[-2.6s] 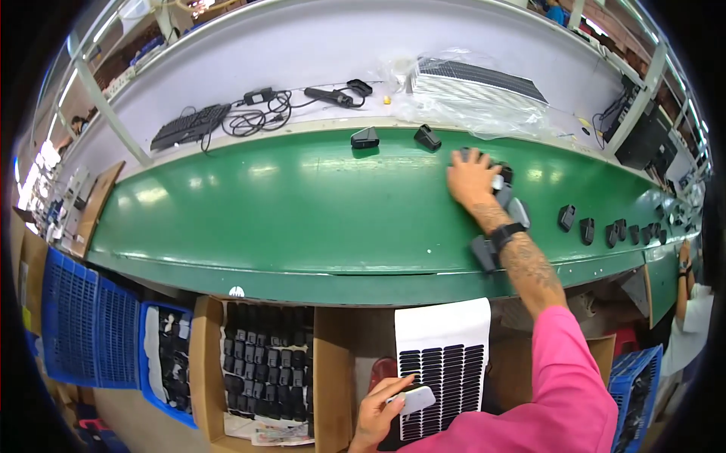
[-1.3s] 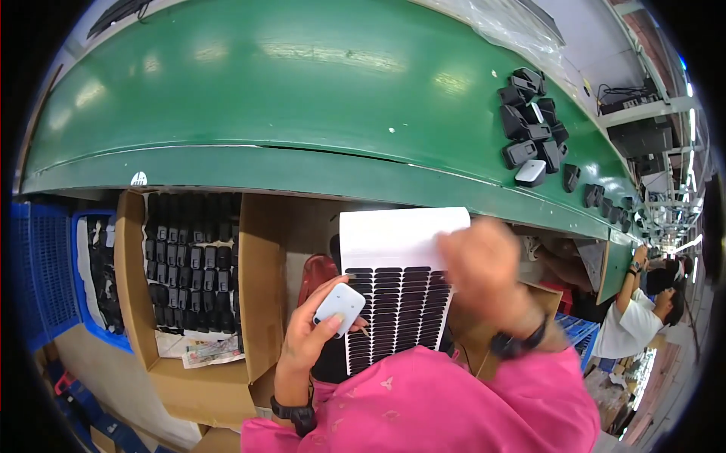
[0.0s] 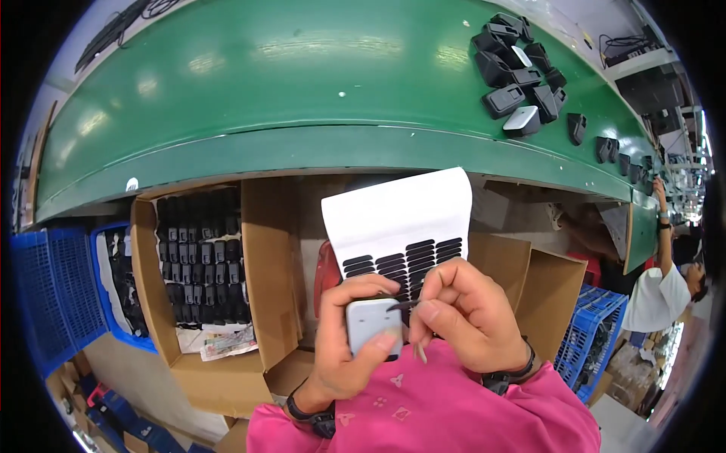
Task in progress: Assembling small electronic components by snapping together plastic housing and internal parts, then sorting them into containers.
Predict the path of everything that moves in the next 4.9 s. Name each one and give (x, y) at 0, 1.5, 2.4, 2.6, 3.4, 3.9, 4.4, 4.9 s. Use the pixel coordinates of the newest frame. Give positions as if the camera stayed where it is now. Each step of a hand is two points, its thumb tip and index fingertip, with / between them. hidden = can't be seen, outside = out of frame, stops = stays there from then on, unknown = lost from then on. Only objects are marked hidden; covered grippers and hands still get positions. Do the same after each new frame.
black plastic housing with silver base: (373, 328) (423, 286) (438, 280) (440, 280) (437, 279) (441, 276) (419, 273) (273, 297)
black adhesive rubber strip: (404, 306) (430, 276) (442, 275) (444, 274) (439, 276) (443, 273) (415, 259) hidden
left hand: (390, 335)/(376, 279) (431, 300)/(418, 243) (443, 302)/(433, 245) (445, 301)/(434, 245) (442, 292)/(434, 246) (447, 289)/(436, 243) (415, 273)/(416, 239) (258, 296)/(262, 278)
right hand: (429, 305)/(428, 299) (457, 272)/(459, 266) (466, 272)/(468, 267) (467, 273)/(468, 267) (457, 275)/(468, 270) (459, 270)/(469, 268) (471, 235)/(486, 250) (541, 198)/(538, 216)

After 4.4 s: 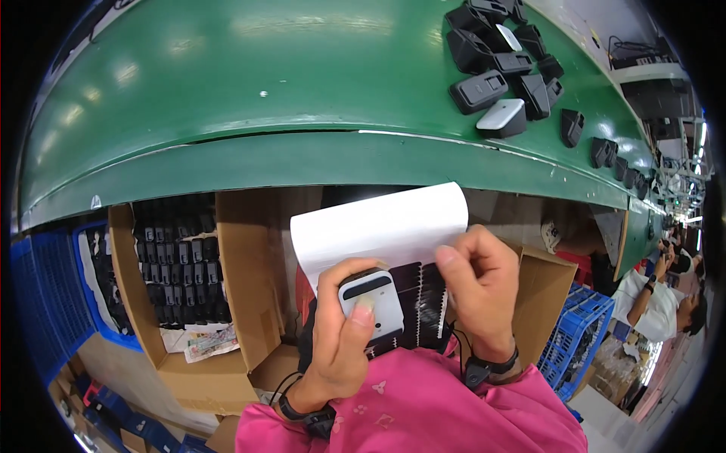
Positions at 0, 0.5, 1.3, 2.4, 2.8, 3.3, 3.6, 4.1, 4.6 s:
black plastic housing with silver base: (371, 302) (234, 311) hidden hidden hidden hidden hidden hidden hidden
black plastic housing with silver base: (503, 118) (503, 118) (503, 118) (365, 307) (366, 304) (399, 334) (402, 335) (403, 334) (390, 328)
black adhesive rubber strip: hidden hidden hidden (410, 261) (409, 272) (412, 351) (411, 350) (409, 347) (389, 318)
left hand: (366, 304)/(370, 261) (219, 312)/(223, 292) (245, 326)/(243, 325) (382, 323)/(368, 277) (386, 318)/(369, 274) (413, 362)/(409, 306) (415, 361)/(409, 307) (418, 360)/(409, 307) (393, 342)/(395, 295)
right hand: (435, 256)/(452, 272) (523, 204)/(518, 223) (560, 200)/(559, 212) (421, 277)/(446, 250) (435, 275)/(444, 273) (440, 346)/(445, 336) (441, 346)/(444, 336) (437, 343)/(442, 336) (445, 297)/(446, 290)

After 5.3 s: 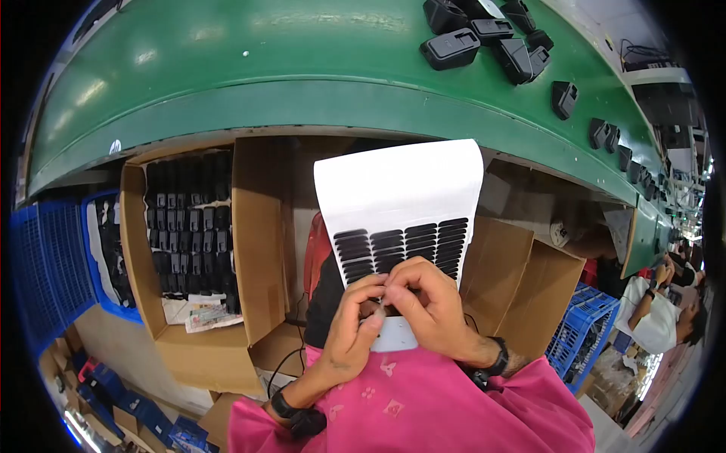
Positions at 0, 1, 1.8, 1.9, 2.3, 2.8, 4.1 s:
black plastic housing with silver base: (391, 326) (318, 291) (370, 304) (377, 308) (395, 314) (423, 326) (427, 323)
black adhesive rubber strip: hidden hidden (389, 260) (395, 268) (421, 306) (427, 325) (430, 316)
left hand: (394, 331)/(390, 289) (308, 301)/(324, 255) (375, 321)/(374, 267) (385, 323)/(382, 268) (421, 329)/(387, 261) (438, 341)/(436, 285) (440, 330)/(437, 286)
right hand: (397, 290)/(401, 288) (373, 240)/(376, 234) (409, 261)/(409, 255) (436, 246)/(437, 250) (445, 308)/(451, 298) (450, 323)/(463, 318) (447, 310)/(460, 311)

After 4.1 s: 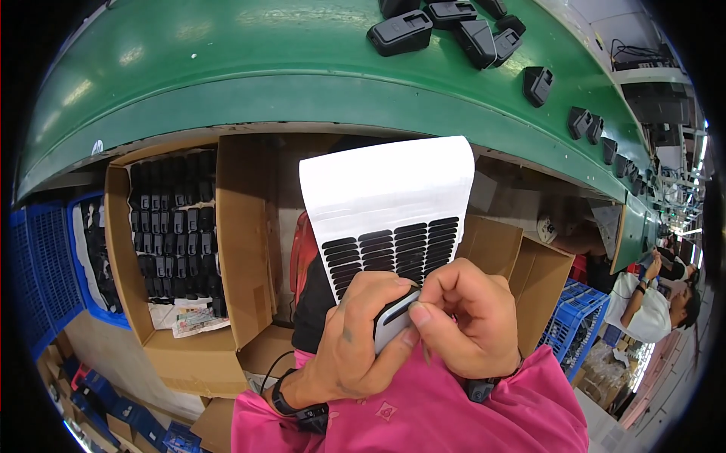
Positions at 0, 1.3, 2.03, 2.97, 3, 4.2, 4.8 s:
black plastic housing with silver base: (400, 33) (400, 33) (387, 71) (401, 236) (403, 238) (451, 290) (451, 287)
black adhesive rubber strip: hidden hidden hidden (437, 227) (437, 228) (446, 292) (446, 290)
left hand: (412, 327)/(402, 280) (218, 311)/(217, 315) (355, 233)/(313, 171) (348, 247)/(362, 184) (353, 251)/(362, 184) (437, 311)/(441, 259) (435, 310)/(440, 263)
right hand: (416, 306)/(430, 306) (551, 183)/(555, 202) (369, 97)/(416, 64) (443, 240)/(453, 234) (441, 242)/(451, 237) (478, 293)/(479, 284) (472, 288)/(473, 280)

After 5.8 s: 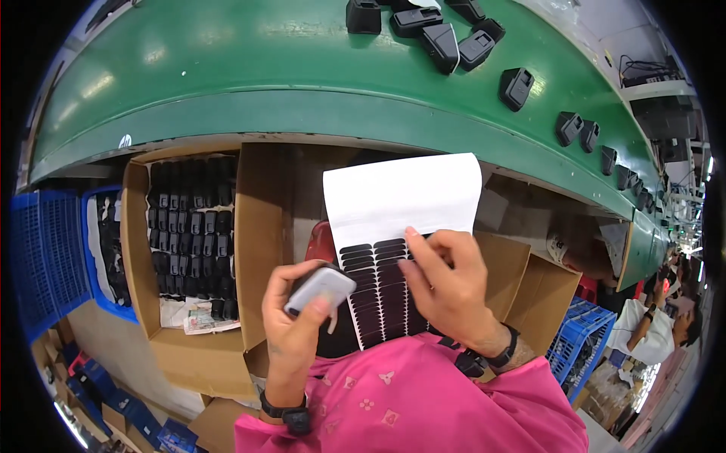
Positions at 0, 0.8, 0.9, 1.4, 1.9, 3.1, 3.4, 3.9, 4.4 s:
black plastic housing with silver base: (320, 292) (379, 300) (380, 297) (346, 270) (410, 304) (409, 304) (409, 301) (354, 297) (200, 319)
black adhesive rubber strip: (403, 289) (372, 335) (376, 331) (355, 305) (414, 338) hidden hidden (363, 326) hidden
black adhesive rubber strip: hidden hidden hidden (469, 256) (416, 297) (414, 293) (414, 291) (348, 275) hidden
left hand: (331, 300)/(318, 269) (340, 309)/(380, 267) (341, 308)/(386, 260) (323, 284)/(352, 233) (400, 325)/(404, 258) (403, 325)/(404, 258) (404, 325)/(403, 259) (348, 296)/(351, 257) (205, 316)/(197, 316)
right hand: (411, 266)/(412, 240) (411, 289)/(418, 277) (412, 285)/(422, 271) (484, 265)/(477, 266) (445, 296)/(447, 297) (435, 296)/(442, 295) (432, 291)/(440, 290) (478, 249)/(492, 270) (526, 214)/(532, 238)

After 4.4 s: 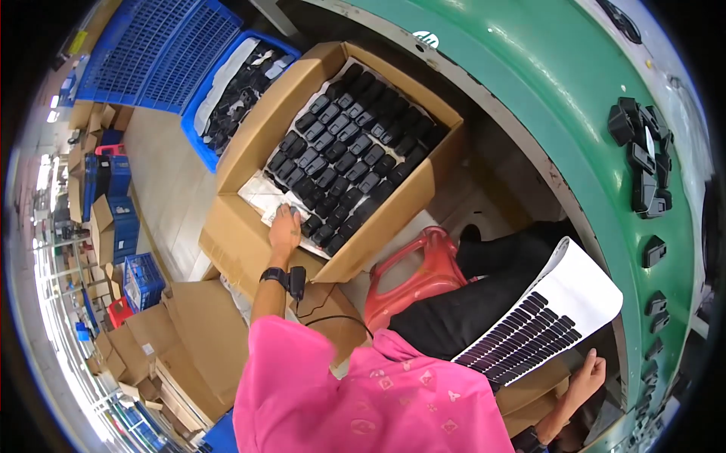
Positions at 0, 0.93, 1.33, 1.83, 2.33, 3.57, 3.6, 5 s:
black plastic housing with silver base: (653, 251) (672, 278) (642, 344) (532, 332) (548, 321) (554, 358) (555, 358) (504, 324)
black adhesive rubber strip: hidden hidden hidden hidden (563, 326) (576, 357) (576, 357) hidden
left hand: (300, 214)/(290, 208) (343, 207)/(329, 212) (306, 231)/(303, 231) (541, 344)/(532, 287) (546, 335)/(556, 289) (551, 370)/(574, 336) (551, 370)/(574, 337) (506, 335)/(507, 290)
right hand: (597, 351)/(587, 369) (669, 275)/(679, 268) (644, 355)/(647, 339) (555, 347)/(571, 340) (565, 339)/(568, 341) (586, 366)/(583, 364) (586, 367)/(583, 364) (538, 332)/(560, 317)

